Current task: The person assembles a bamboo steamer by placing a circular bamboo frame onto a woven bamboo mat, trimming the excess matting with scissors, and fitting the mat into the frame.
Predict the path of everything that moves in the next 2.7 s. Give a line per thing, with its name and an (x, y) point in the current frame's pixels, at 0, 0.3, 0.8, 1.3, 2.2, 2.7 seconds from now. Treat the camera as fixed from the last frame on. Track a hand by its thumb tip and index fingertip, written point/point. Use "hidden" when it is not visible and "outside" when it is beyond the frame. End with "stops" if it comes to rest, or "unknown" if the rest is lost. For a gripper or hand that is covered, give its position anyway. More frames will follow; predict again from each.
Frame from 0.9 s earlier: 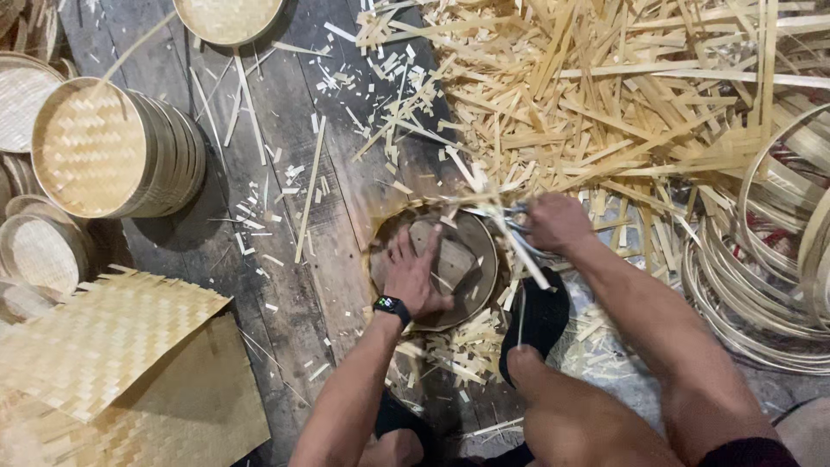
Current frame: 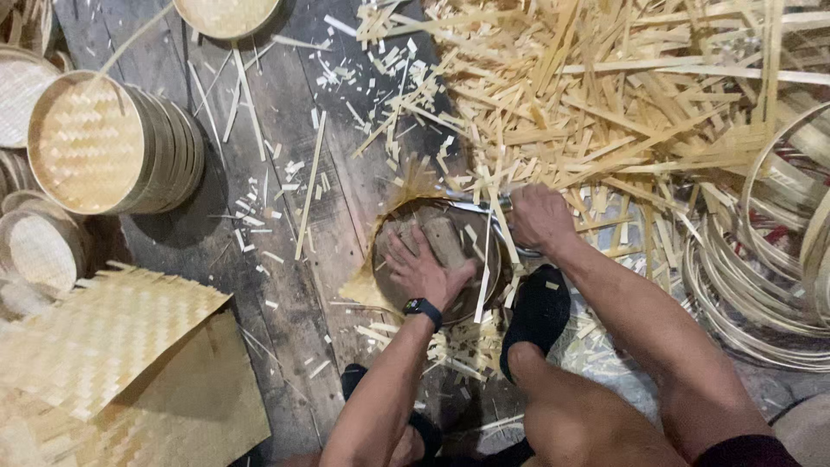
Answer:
left hand: (476, 264)/(410, 221) (471, 281)/(426, 216) (455, 300)/(444, 226) (459, 260)/(406, 226) (463, 296)/(447, 235) (448, 312)/(457, 253)
right hand: (516, 214)/(526, 202) (523, 210)/(531, 201) (507, 219)/(527, 216) (500, 224)/(521, 213) (520, 228)/(532, 225) (513, 237)/(524, 219)

